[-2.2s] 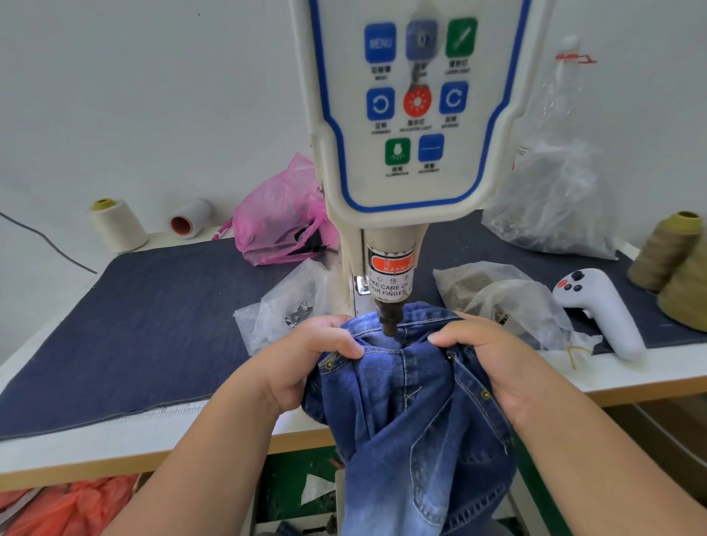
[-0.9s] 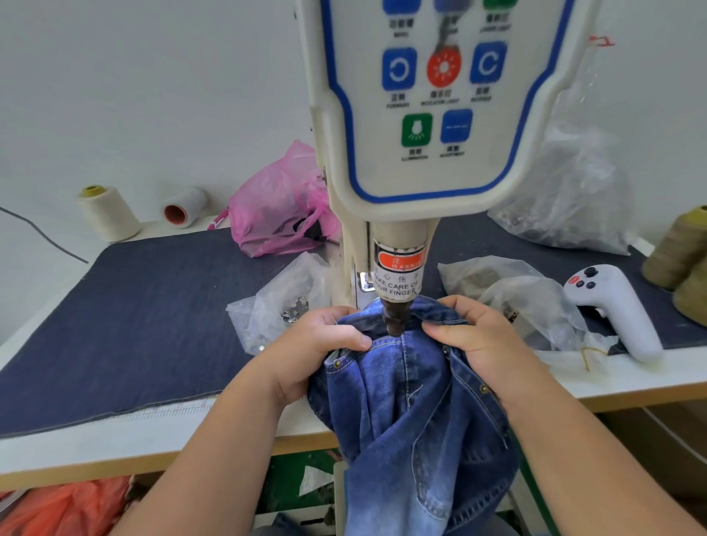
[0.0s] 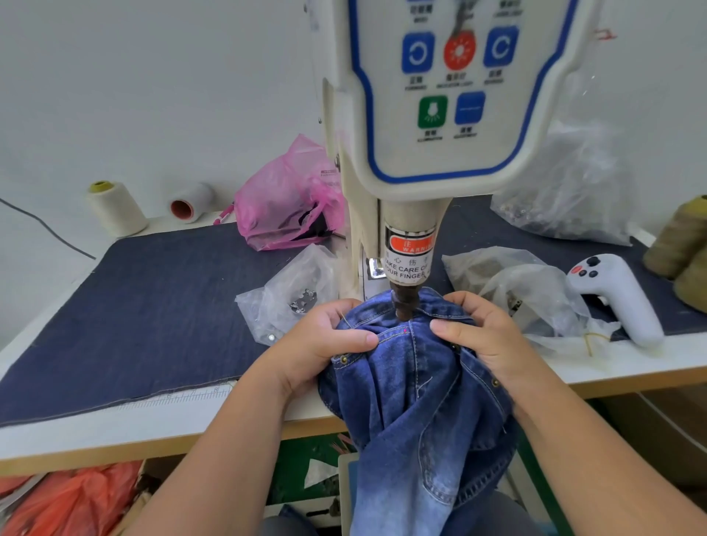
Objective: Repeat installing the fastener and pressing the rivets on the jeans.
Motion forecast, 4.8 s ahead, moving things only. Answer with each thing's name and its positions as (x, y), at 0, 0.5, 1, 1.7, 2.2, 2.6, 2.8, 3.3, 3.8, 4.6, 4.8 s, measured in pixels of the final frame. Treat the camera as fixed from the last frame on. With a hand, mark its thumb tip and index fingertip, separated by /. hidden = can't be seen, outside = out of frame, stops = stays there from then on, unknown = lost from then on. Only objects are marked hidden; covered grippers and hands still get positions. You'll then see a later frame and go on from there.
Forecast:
left hand: (381, 340)/(390, 318) (379, 342)/(388, 320) (375, 341)/(383, 318) (374, 343)/(375, 320) (373, 343)/(374, 321) (372, 344)/(374, 322) (375, 342)/(375, 320) (375, 341)/(378, 319) stops

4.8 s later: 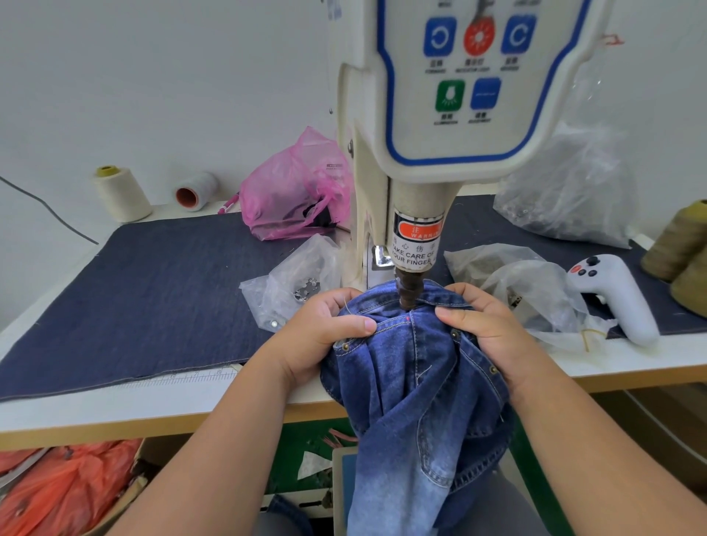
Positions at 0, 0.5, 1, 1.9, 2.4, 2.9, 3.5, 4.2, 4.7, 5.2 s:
blue denim jeans: (418, 401) (418, 401) (418, 402) (417, 402) (418, 403) (417, 404) (417, 403) (416, 403) (417, 402) (427, 414)
left hand: (375, 327)/(384, 309) (377, 327)/(385, 307) (376, 328)/(383, 308) (376, 329)/(382, 309) (376, 329)/(382, 309) (376, 329)/(381, 310) (375, 331)/(380, 310) (376, 329)/(381, 309) (379, 330)/(380, 309) (391, 314)/(396, 331)
right hand: (433, 313)/(433, 299) (432, 314)/(433, 300) (432, 316)/(434, 300) (434, 315)/(434, 301) (432, 314)/(434, 300) (434, 315)/(435, 301) (434, 315)/(436, 302) (431, 312)/(433, 299) (430, 313)/(429, 300) (444, 327)/(427, 304)

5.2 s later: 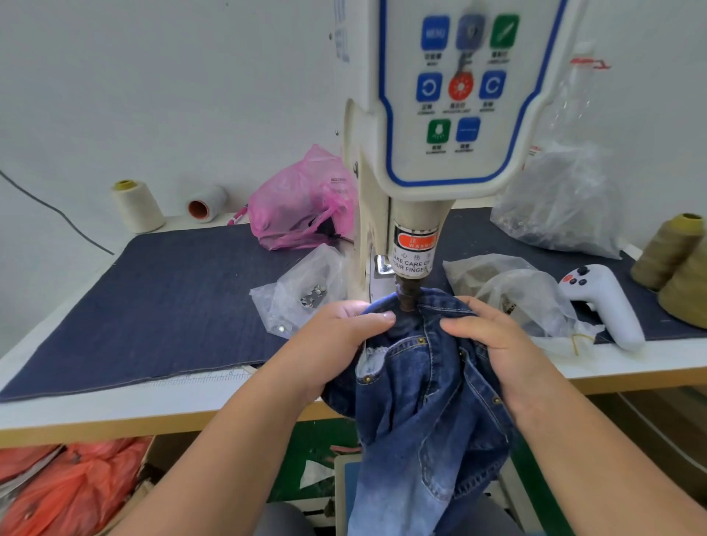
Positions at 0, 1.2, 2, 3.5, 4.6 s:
blue denim jeans: (425, 411) (516, 459) (511, 399) (505, 445) (451, 441)
left hand: (392, 318)/(397, 334) (463, 382)/(441, 371) (429, 350)/(451, 353) (477, 389)/(463, 369) (398, 333)/(365, 311)
right hand: (441, 330)/(425, 309) (529, 414)/(508, 367) (551, 300)/(544, 273) (552, 308)/(544, 296) (470, 364)/(481, 376)

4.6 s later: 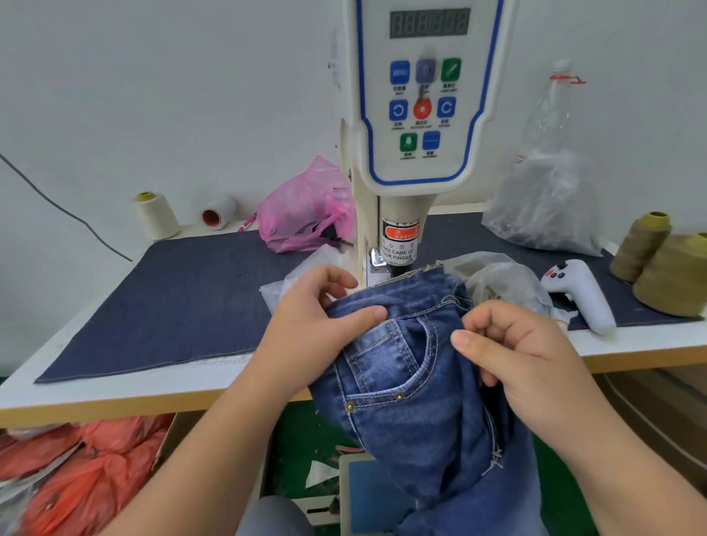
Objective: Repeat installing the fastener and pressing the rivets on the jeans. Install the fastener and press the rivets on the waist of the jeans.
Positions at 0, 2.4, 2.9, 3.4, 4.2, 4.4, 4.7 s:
blue denim jeans: (431, 398) hidden hidden (183, 228) (281, 289) stops
right hand: (448, 335)/(455, 342) (316, 410)/(302, 354) unknown

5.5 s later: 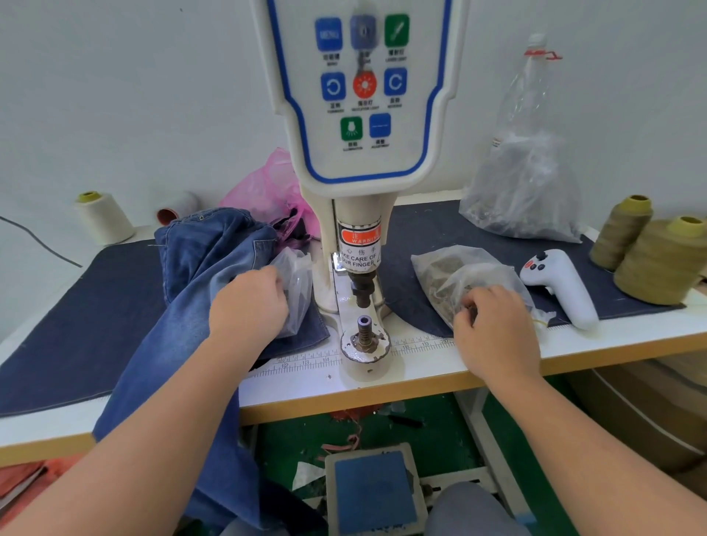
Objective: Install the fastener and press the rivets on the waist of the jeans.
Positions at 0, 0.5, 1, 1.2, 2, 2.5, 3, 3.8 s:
small silver rivet tack: hidden (340, 300) (360, 313) (363, 316) (365, 320) stops
left hand: (268, 278)/(272, 285) (329, 299)/(342, 299) (355, 311)/(369, 308) (355, 314)/(369, 311) (356, 337)/(371, 316) (350, 330)/(359, 312) (282, 301)/(285, 290) (306, 300)/(311, 314)
right hand: (467, 304)/(465, 306) (468, 305)/(464, 307) (469, 306)/(466, 306) (469, 306)/(465, 306) (469, 305)/(465, 307) (470, 306)/(465, 309) (488, 300)/(496, 311) (467, 298)/(464, 310)

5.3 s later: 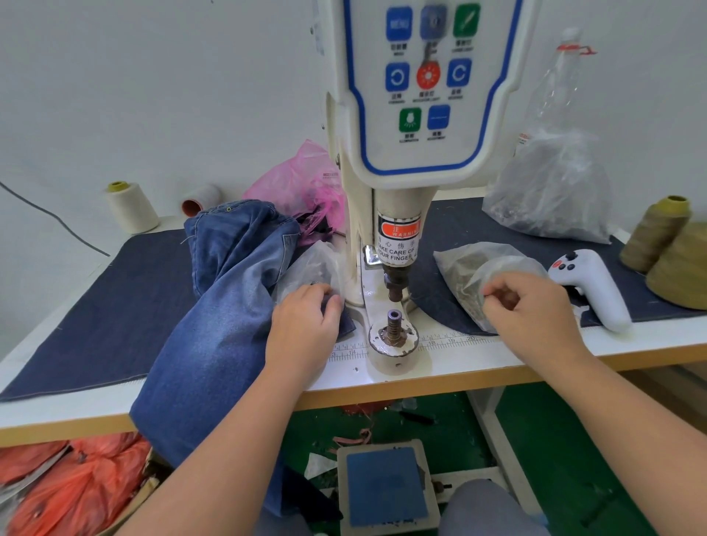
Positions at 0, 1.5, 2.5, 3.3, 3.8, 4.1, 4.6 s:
right hand: (492, 299)/(479, 298) (514, 294)/(492, 294) (503, 287)/(500, 302) (402, 309)/(394, 320) (400, 307)/(397, 311) (394, 306)/(390, 309) (394, 310)/(387, 303)

